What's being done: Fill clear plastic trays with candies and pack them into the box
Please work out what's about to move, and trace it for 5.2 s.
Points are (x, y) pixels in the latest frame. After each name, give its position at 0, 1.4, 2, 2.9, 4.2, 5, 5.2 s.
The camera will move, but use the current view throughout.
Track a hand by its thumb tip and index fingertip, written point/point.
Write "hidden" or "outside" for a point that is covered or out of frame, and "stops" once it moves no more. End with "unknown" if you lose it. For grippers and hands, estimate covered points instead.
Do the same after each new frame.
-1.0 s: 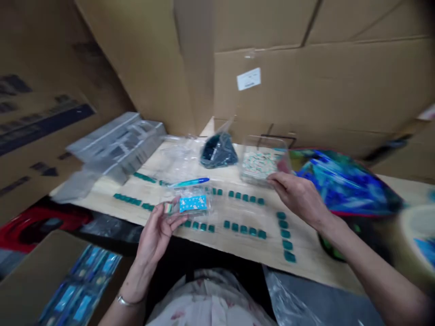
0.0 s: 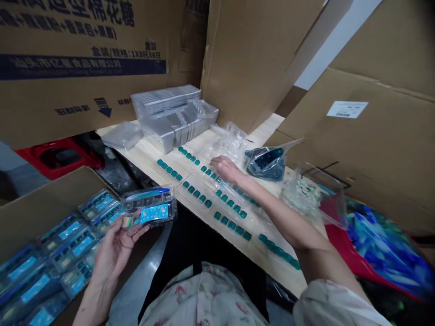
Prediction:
clear plastic candy tray: (150, 208) (175, 213) (173, 210) (186, 215) (243, 219) (253, 221) (257, 219)
blue patterned packet: (154, 213) (180, 218) (178, 215) (190, 222) (246, 223) (257, 225) (261, 223)
clear insert with five green candies: (231, 205) (231, 205) (231, 205) (241, 205) (265, 220) (263, 215) (262, 210)
left hand: (124, 220)/(127, 217) (155, 220)/(156, 216) (152, 216)/(155, 212) (165, 218)/(167, 216) (222, 209)/(225, 208) (232, 214)/(234, 214) (234, 211)/(237, 212)
right hand: (216, 167)/(212, 169) (231, 187)/(236, 170) (237, 164)/(239, 157) (253, 213)/(251, 199) (284, 230)/(270, 232) (302, 206)/(279, 227) (291, 210)/(279, 221)

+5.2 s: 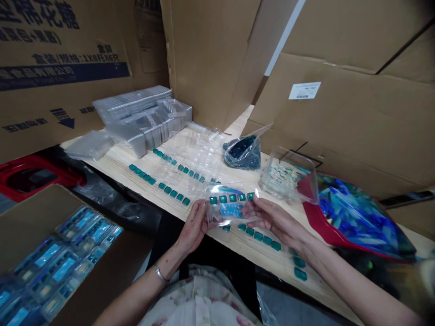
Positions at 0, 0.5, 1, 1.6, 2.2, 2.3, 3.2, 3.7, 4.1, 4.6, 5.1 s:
clear plastic candy tray: (228, 208) (231, 206) (226, 206) (110, 216) (100, 229) (105, 224) (100, 219) (112, 199) (138, 177) stops
blue patterned packet: (231, 211) (238, 208) (234, 211) (115, 216) (104, 227) (110, 222) (105, 216) (117, 196) (148, 177) stops
clear insert with five green candies: (232, 198) (233, 194) (224, 197) (100, 210) (91, 223) (97, 218) (92, 213) (106, 193) (136, 174) stops
clear insert with row of green candies: (142, 174) (142, 174) (142, 174) (142, 174) (142, 174) (142, 174) (138, 176) (141, 169) (189, 172) (242, 187) (246, 185)
left hand: (205, 204)/(209, 205) (210, 207)/(212, 206) (194, 203)/(201, 203) (71, 232)/(71, 233) (65, 240)/(61, 236) (75, 235)/(70, 231) (71, 227)/(68, 228) (86, 201)/(86, 205) unknown
right hand: (257, 194)/(248, 206) (254, 197)/(257, 211) (241, 202)/(244, 191) (128, 189)/(134, 176) (156, 181)/(154, 174) (161, 176)/(158, 173) (138, 197)/(137, 183) (151, 180)/(138, 174) (200, 186)/(188, 179) (241, 199)/(243, 190) (244, 202)/(240, 190)

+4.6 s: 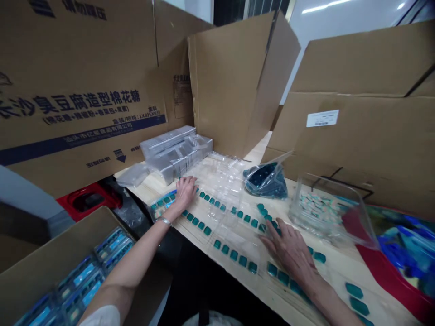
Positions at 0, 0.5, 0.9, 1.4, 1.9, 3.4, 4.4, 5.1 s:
clear plastic candy tray: hidden hidden (266, 201) (311, 255) (357, 275) (363, 269) (323, 235) (311, 251)
left hand: (198, 186)/(198, 179) (197, 176)/(201, 171) (238, 221)/(250, 212) (299, 234)/(292, 226) (328, 239)/(326, 239) (323, 239)/(327, 240) (305, 213)/(300, 213) (290, 229)/(289, 229)
right hand: (267, 233)/(268, 222) (271, 237)/(265, 222) (293, 203)/(294, 190) (364, 222)/(356, 224) (329, 219)/(324, 215) (309, 211)/(305, 211) (327, 192)/(325, 190) (307, 216)/(302, 213)

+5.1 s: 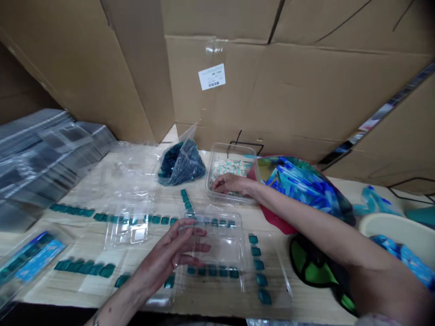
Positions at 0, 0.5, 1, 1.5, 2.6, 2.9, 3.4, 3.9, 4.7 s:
clear plastic candy tray: (211, 243) (211, 239) (211, 239) (210, 237) (212, 234) (208, 238) (200, 258) (192, 264) (204, 259)
small striped candy: hidden hidden hidden hidden (214, 182) (197, 230) (191, 254) (181, 262) (184, 261)
left hand: (189, 230)/(194, 224) (189, 228)/(195, 221) (190, 226)/(195, 220) (190, 226)/(195, 221) (190, 213)/(199, 211) (190, 220)/(201, 218) (188, 235)/(199, 232) (178, 242)/(193, 237) (179, 238)/(193, 234)
right hand: (217, 193)/(213, 190) (216, 187)/(214, 184) (214, 194)/(211, 191) (213, 193)/(210, 188) (216, 185)/(216, 179) (199, 231)/(204, 227) (198, 253)/(196, 258) (188, 267)/(185, 263) (217, 196)/(214, 199)

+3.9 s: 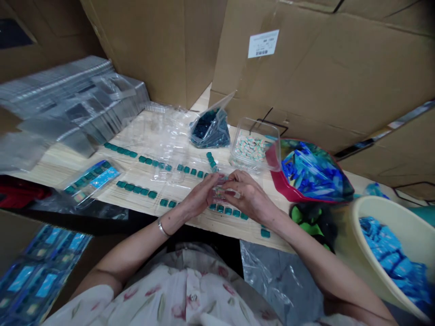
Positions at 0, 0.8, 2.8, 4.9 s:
clear plastic candy tray: (226, 192) (234, 191) (232, 186) (248, 200)
small striped candy: (217, 190) (219, 191) (215, 185) (233, 198)
left hand: (218, 176)/(227, 177) (218, 174)/(225, 176) (213, 169)/(218, 172) (235, 181)/(240, 182)
right hand: (223, 193)/(220, 191) (248, 154)/(244, 157) (237, 154)/(235, 155) (285, 150)/(288, 149)

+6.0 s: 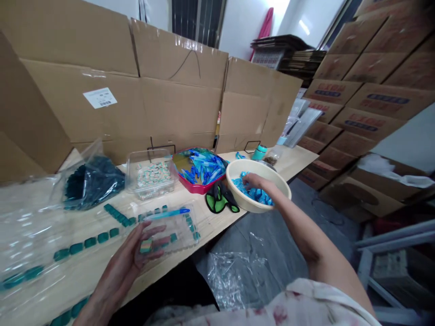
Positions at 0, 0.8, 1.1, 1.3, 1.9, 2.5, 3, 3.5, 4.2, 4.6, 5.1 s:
clear insert with row of green candies: (118, 215) (118, 215) (118, 215) (117, 215) (88, 222) (42, 296) outside hidden hidden hidden hidden
clear plastic candy tray: (167, 235) (121, 248) outside outside outside outside outside hidden hidden hidden hidden
small striped candy: (145, 245) (115, 264) outside outside outside outside outside hidden hidden hidden hidden
blue candy stick tube: (167, 214) (126, 222) (6, 303) outside (31, 286) (48, 279) outside hidden outside hidden hidden
blue patterned packet: hidden (149, 237) (48, 317) outside (72, 297) (87, 287) outside outside outside outside hidden
left hand: (150, 228)/(153, 220) (96, 252)/(110, 240) outside outside outside outside/(5, 325) outside unknown

